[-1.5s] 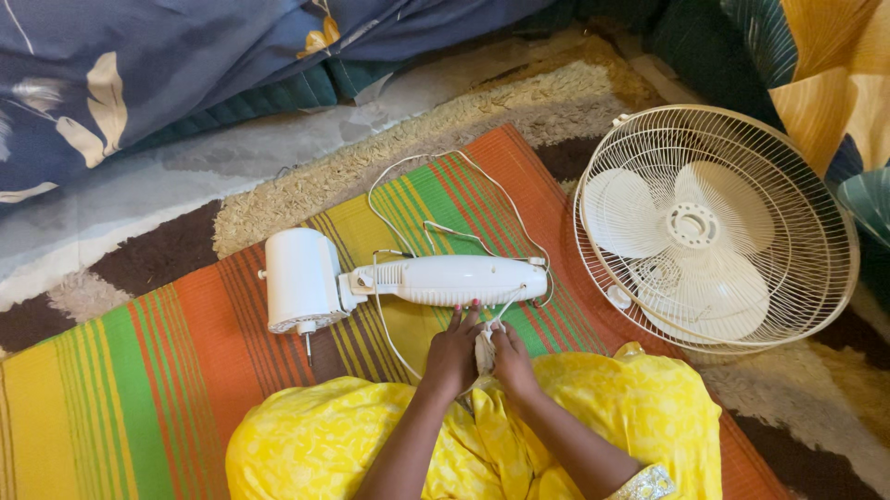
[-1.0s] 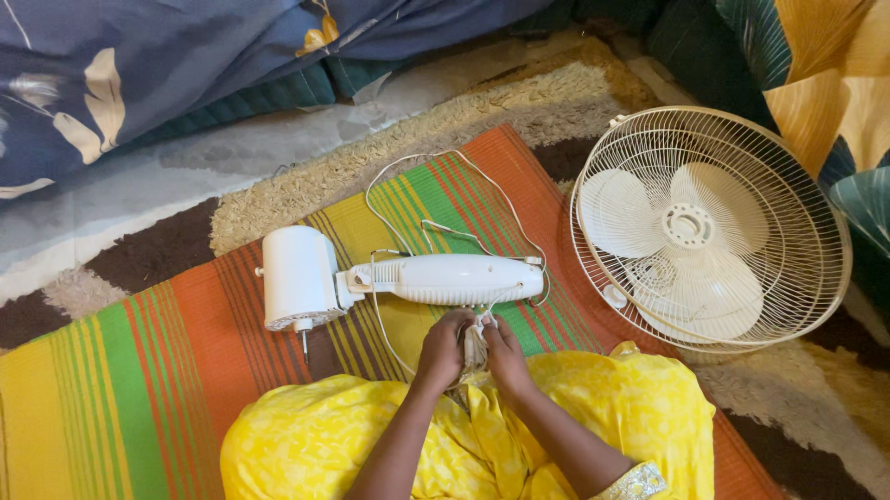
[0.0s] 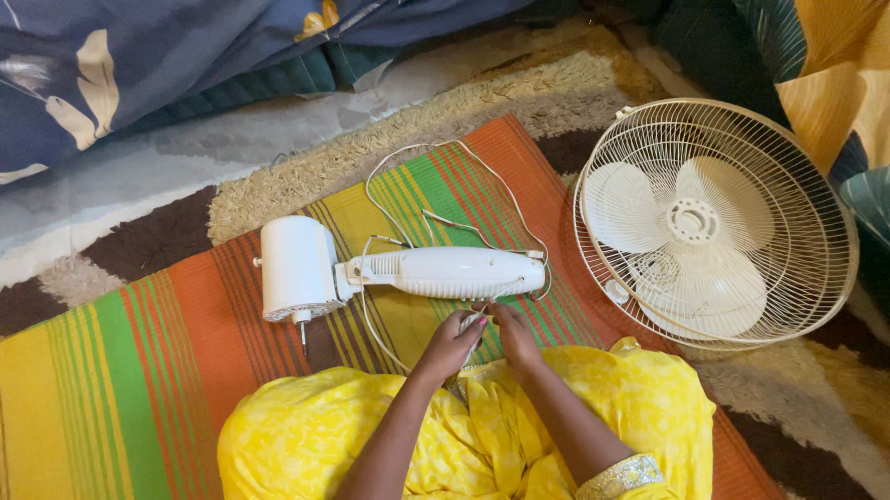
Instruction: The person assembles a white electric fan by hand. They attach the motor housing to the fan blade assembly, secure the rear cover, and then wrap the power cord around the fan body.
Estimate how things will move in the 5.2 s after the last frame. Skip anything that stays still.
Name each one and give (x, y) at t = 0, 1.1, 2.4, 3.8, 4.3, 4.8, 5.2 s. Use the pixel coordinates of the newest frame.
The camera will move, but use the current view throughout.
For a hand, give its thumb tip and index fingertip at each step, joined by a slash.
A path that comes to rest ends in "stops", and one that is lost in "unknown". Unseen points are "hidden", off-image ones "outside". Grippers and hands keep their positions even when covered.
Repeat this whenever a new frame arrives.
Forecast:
small grey-white cleaning cloth: (471, 331) (483, 334) (488, 326) (490, 327) (490, 325) (486, 330) (489, 338)
white power cord: (481, 314) (495, 308) (511, 306) (528, 301) (556, 300) (522, 314) (532, 361)
right hand: (494, 305)/(481, 307) (496, 304)/(475, 311) (507, 291)/(485, 299) (522, 288)/(521, 306) (590, 272)/(569, 294) (498, 319)/(491, 316) (507, 353)/(501, 346)

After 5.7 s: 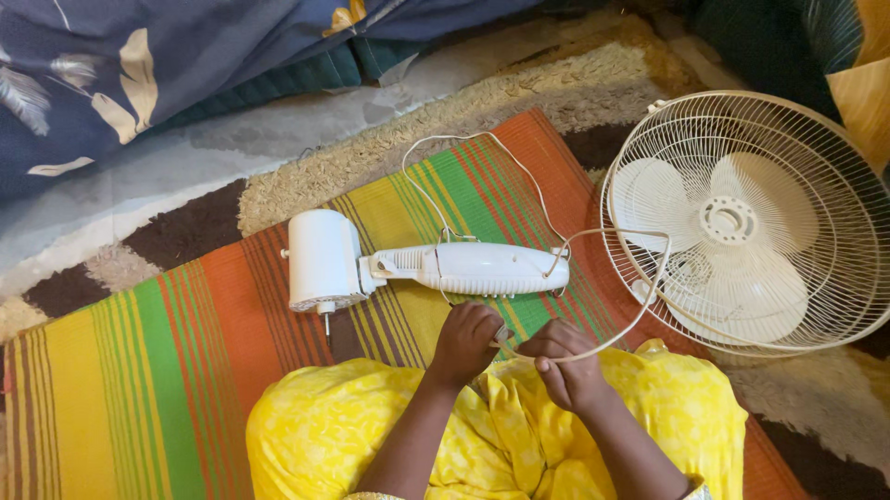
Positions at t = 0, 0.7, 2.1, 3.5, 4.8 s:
small grey-white cleaning cloth: (499, 337) (497, 331) (458, 296) (438, 287) (483, 303)
white power cord: (545, 360) (545, 313) (546, 288) (550, 292) (538, 304)
left hand: (509, 332)/(501, 325) (499, 328)/(498, 320) (462, 294)/(450, 287) (442, 286)/(435, 273) (474, 308)/(481, 293)
right hand: (531, 355)/(521, 347) (533, 312)/(521, 317) (538, 289)/(519, 298) (528, 298)/(520, 298) (515, 310)/(506, 312)

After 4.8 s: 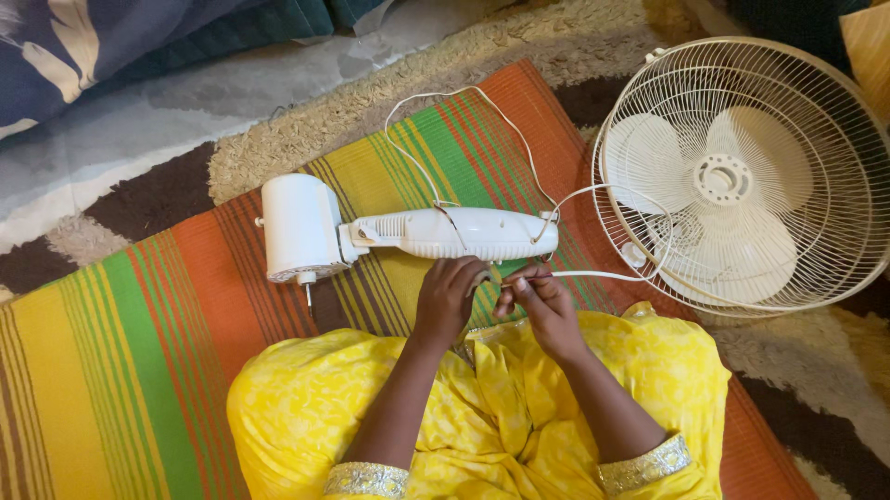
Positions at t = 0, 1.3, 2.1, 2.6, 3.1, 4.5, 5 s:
small grey-white cleaning cloth: (485, 276) (488, 270) (477, 277) (474, 280) (383, 274) (478, 266) (482, 277)
white power cord: (542, 276) (561, 381) (504, 387) (518, 343) (517, 275) (526, 268) (555, 249)
left hand: (476, 282)/(483, 267) (475, 278)/(489, 260) (477, 273)/(487, 252) (467, 275)/(478, 263) (380, 272)/(375, 273) (483, 269)/(485, 255) (479, 287)/(485, 267)
right hand: (518, 283)/(509, 285) (530, 383)/(527, 381) (473, 400)/(457, 396) (512, 355)/(488, 360) (560, 270)/(539, 272) (515, 266)/(500, 268) (566, 242)/(556, 248)

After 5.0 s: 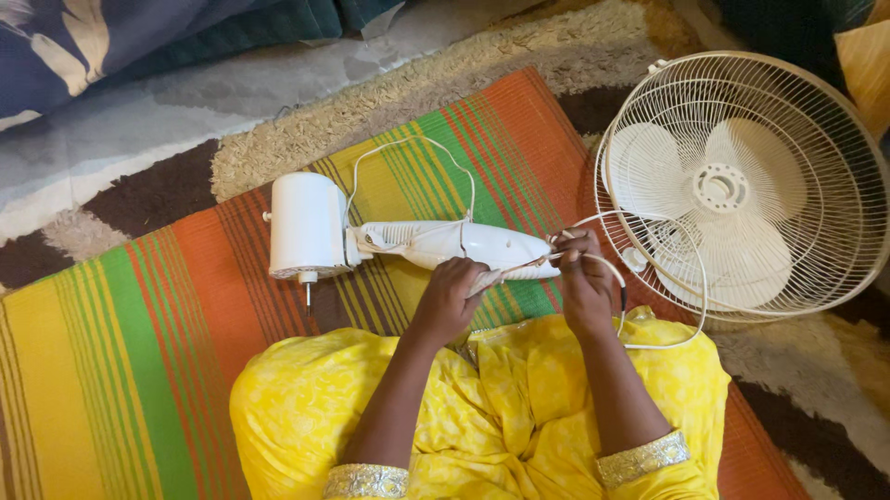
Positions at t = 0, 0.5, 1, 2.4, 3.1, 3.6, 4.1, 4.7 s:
small grey-white cleaning cloth: (483, 282) (475, 278) (490, 287) (448, 269) (479, 295) (456, 275) (493, 284) (490, 284)
white power cord: (556, 256) (552, 246) (549, 281) (536, 245) (534, 235) (526, 271) (538, 255) (543, 259)
left hand: (480, 292)/(486, 272) (476, 283)/(478, 269) (485, 294)/(491, 278) (445, 256)/(452, 244) (475, 276)/(492, 261) (440, 257)/(459, 248) (503, 288)/(506, 273) (501, 291)/(495, 275)
right hand: (567, 249)/(557, 255) (529, 268)/(549, 229) (512, 278)/(512, 277) (514, 263)/(525, 246) (512, 264)/(524, 233) (486, 285)/(477, 281) (530, 256)/(509, 262) (531, 264)/(520, 278)

